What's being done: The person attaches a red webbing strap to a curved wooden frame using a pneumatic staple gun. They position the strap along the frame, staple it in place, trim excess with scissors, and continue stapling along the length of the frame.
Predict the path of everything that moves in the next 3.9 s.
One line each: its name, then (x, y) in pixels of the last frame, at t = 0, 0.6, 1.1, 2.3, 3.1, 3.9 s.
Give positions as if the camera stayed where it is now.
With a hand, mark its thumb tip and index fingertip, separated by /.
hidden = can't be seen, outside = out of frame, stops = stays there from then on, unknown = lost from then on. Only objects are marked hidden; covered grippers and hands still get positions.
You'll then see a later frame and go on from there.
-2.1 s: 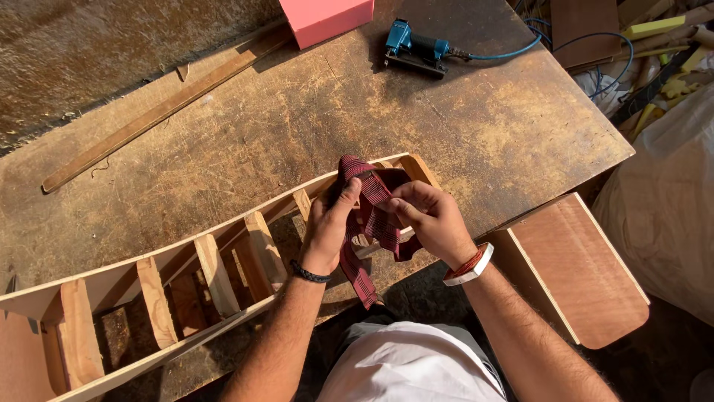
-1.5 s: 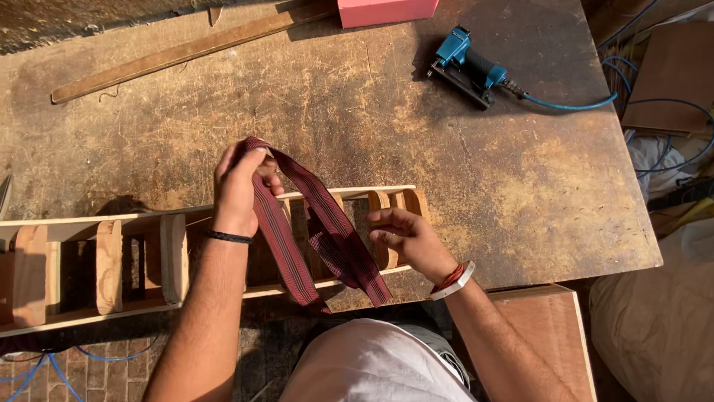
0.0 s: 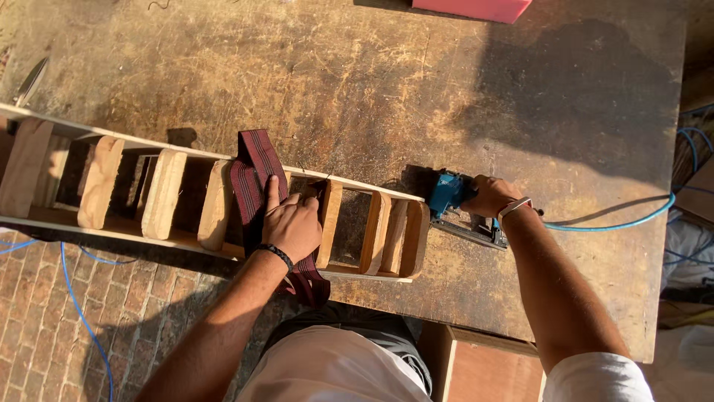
red webbing strap: (257, 184) (269, 212) (296, 256) (273, 252) (273, 252) (271, 241)
blue pneumatic staple gun: (463, 204) outside outside (492, 392) (499, 362) (491, 267)
blue air hose: (619, 224) (619, 224) (619, 224) outside outside outside
left hand: (311, 213)/(306, 204) (312, 213)/(311, 206) (298, 218)/(300, 223) (428, 333)/(439, 291) (461, 299)/(469, 265) (376, 246)/(369, 241)
right hand: (459, 207)/(473, 186) outside outside outside outside (478, 274)/(486, 239)

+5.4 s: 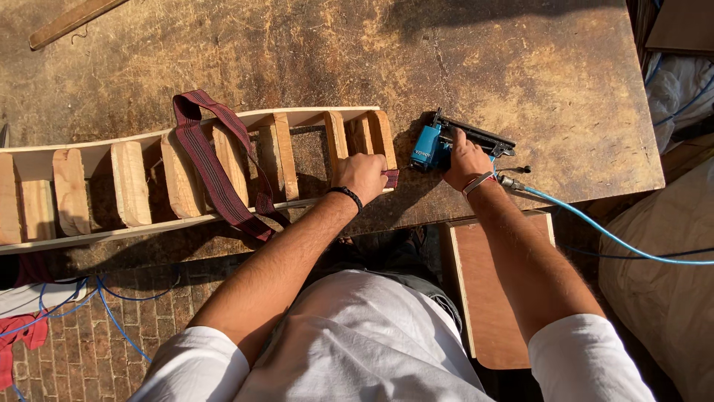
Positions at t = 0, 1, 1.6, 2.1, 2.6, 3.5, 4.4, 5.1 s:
red webbing strap: (212, 168) (213, 169) (214, 171) (212, 169) (211, 169) (211, 231) (59, 255) (26, 222)
blue pneumatic staple gun: (455, 145) (425, 213) (428, 197) (431, 190) (428, 203) (294, 143) (135, 141) (124, 141)
curved wooden frame: (184, 179) (184, 179) (184, 179) (184, 179) (184, 179) (184, 179) (224, 152) (202, 158)
left hand: (386, 180)/(379, 173) (385, 180)/(379, 175) (374, 170)/(377, 168) (373, 169)/(376, 170) (383, 174)/(381, 170) (114, 299)/(95, 279) (4, 215)/(6, 199) outside
right hand: (446, 172)/(457, 125) (436, 240)/(420, 196) (446, 212)/(429, 180) (446, 205)/(441, 188) (442, 222)/(437, 194) (325, 152)/(327, 133) (143, 172)/(107, 130) (126, 191)/(118, 125)

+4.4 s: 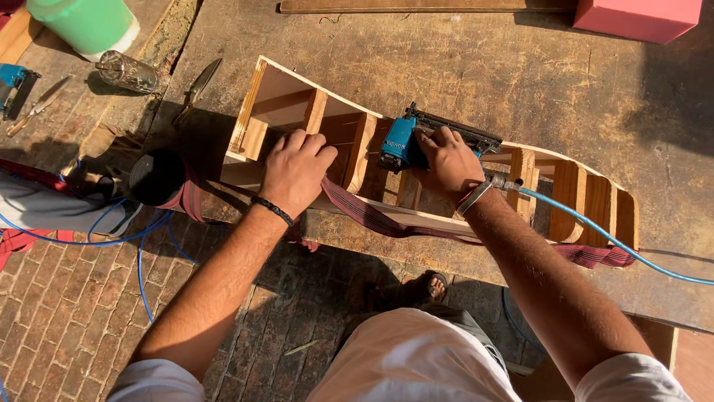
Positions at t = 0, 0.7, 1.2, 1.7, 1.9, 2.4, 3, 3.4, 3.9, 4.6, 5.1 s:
red webbing strap: (374, 220) (338, 176) (416, 238) (461, 236) (423, 229) (307, 165) (327, 171) (374, 187) (383, 224) (394, 226) (392, 229)
blue pneumatic staple gun: (430, 142) (419, 136) (431, 151) (432, 158) (430, 149) (427, 141) (444, 157) (465, 166) (289, 251) (248, 204) (244, 228)
curved wooden frame: (424, 173) (421, 172) (419, 182) (412, 184) (420, 174) (382, 161) (382, 161) (387, 162) (337, 169) (325, 158) (325, 172)
left hand: (316, 160)/(330, 148) (261, 139)/(273, 142) (359, 189)/(355, 184) (382, 204)/(386, 205) (372, 224)/(345, 216) (197, 97)/(158, 121) (221, 80)/(202, 99) (287, 101)/(277, 50) (308, 134)/(297, 85) (306, 136)/(309, 88) (305, 138)/(304, 86)
right hand: (412, 169)/(412, 124) (394, 180)/(417, 122) (410, 191)/(427, 137) (408, 203)/(433, 136) (409, 200)/(429, 130) (418, 180)/(429, 130) (447, 194)/(447, 145) (482, 195)/(464, 149) (262, 288)/(297, 248) (219, 235)/(236, 231) (221, 267)/(264, 227)

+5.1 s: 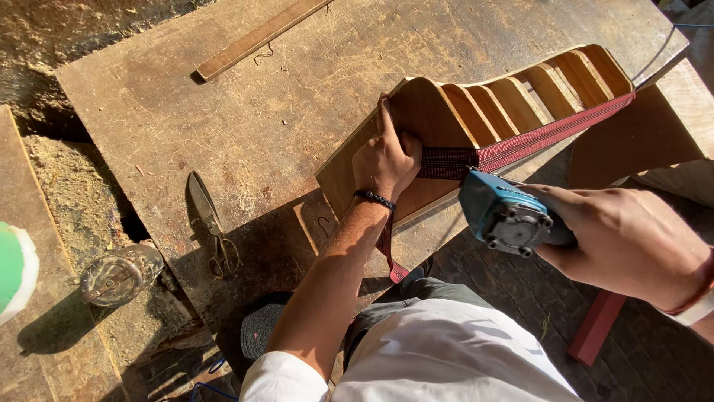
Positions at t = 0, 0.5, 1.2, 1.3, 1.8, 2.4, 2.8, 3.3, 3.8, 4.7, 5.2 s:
red webbing strap: (502, 151) (489, 160) (446, 84) (461, 93) (453, 90) (417, 74) (406, 76) (414, 104) (458, 90) (447, 72) (448, 69)
blue pneumatic staple gun: (508, 214) (516, 207) (485, 129) (494, 133) (471, 159) (464, 153) (458, 151) (475, 159) stops
curved wooden frame: (480, 134) (494, 128) (463, 67) (476, 60) (462, 60) (444, 44) (445, 50) stops
large brass-handled scissors: (212, 227) (212, 227) (212, 227) (212, 227) (212, 227) (212, 227) (212, 227) (195, 207) (292, 169) (475, 184) (449, 140)
left hand: (406, 135)/(376, 92) (389, 116)/(375, 91) (347, 114)/(324, 101) (359, 117)/(329, 102) (346, 69)/(334, 67) (361, 158)/(337, 151) (317, 223)/(294, 219) (223, 224)/(179, 215) (306, 182)/(313, 195) (402, 121)/(411, 76) (385, 125)/(399, 114)
right hand: (553, 244)/(534, 191) (501, 219)/(507, 209) (488, 146)/(488, 143) (499, 150)/(499, 143) (479, 174)/(482, 167) (473, 168)/(456, 141) (443, 170)/(434, 155) (402, 219)/(394, 214) (411, 217)/(400, 208) (492, 230)/(481, 236) (452, 184)/(455, 198)

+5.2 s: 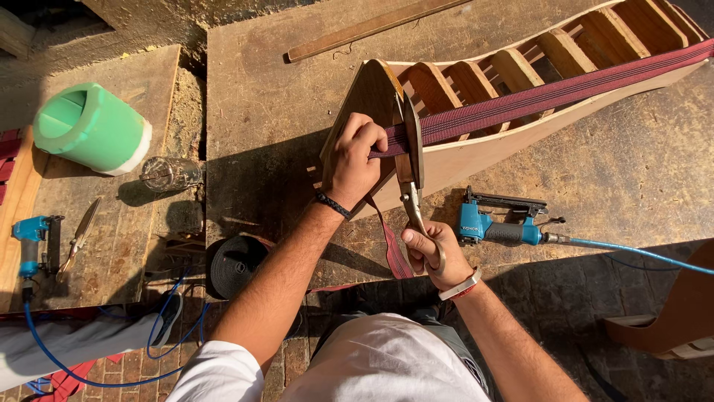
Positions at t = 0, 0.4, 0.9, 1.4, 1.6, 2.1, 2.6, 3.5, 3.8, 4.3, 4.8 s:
red webbing strap: (469, 117) (479, 115) (373, 203) (469, 211) (495, 200) (539, 161) (513, 180) (620, 175) (665, 124) (614, 118) (622, 127)
blue pneumatic staple gun: (496, 222) (496, 222) (496, 222) (496, 222) (496, 222) (499, 209) (546, 195) outside outside outside outside
curved wooden frame: (508, 98) (508, 98) (508, 98) (508, 98) (508, 98) (508, 98) (508, 98) (497, 112) (540, 93) (562, 93) (562, 93)
large brass-handled scissors: (411, 188) (413, 164) (554, 202) (639, 202) (665, 164) (681, 141) stops
left hand: (368, 150)/(377, 145) (367, 154)/(376, 148) (385, 163)/(384, 165) (484, 165)/(495, 179) (502, 158)/(508, 165) (527, 138)/(531, 131) (508, 107)/(506, 118) (629, 119)/(615, 106) (662, 71)/(649, 74) (647, 44)/(652, 45) (641, 66)/(637, 65)
right hand: (405, 232)/(413, 248) (409, 216)/(417, 234) (518, 235)/(521, 252) (604, 214)/(600, 229) (640, 189)/(637, 199) (498, 248)/(488, 228) (555, 223)/(546, 191) outside outside outside outside

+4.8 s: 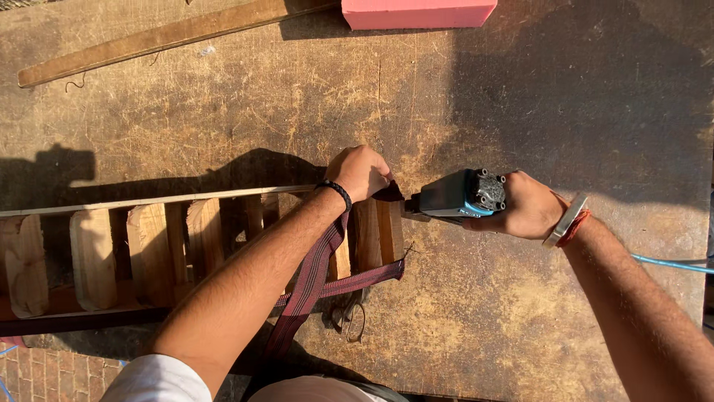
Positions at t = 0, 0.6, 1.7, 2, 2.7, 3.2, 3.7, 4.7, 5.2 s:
red webbing strap: (315, 268) (318, 265) (320, 273) (322, 275) (325, 260) (283, 250) (171, 190) outside (25, 191)
blue pneumatic staple gun: (463, 197) (444, 185) (436, 149) (443, 163) (409, 244) (409, 214) (280, 267) (205, 218) (243, 209)
left hand: (393, 176)/(390, 174) (390, 184)/(392, 184) (375, 186)/(380, 175) (377, 184)/(379, 170) (386, 195)/(388, 147) (265, 292)/(260, 263) (128, 178)/(134, 196) outside outside
right hand: (467, 227)/(471, 198) (458, 211)/(462, 200) (439, 171)/(436, 174) (454, 186)/(461, 183) (408, 260)/(424, 244) (405, 239)/(432, 238) (318, 275)/(301, 238) (209, 260)/(228, 191) (250, 250)/(264, 188)

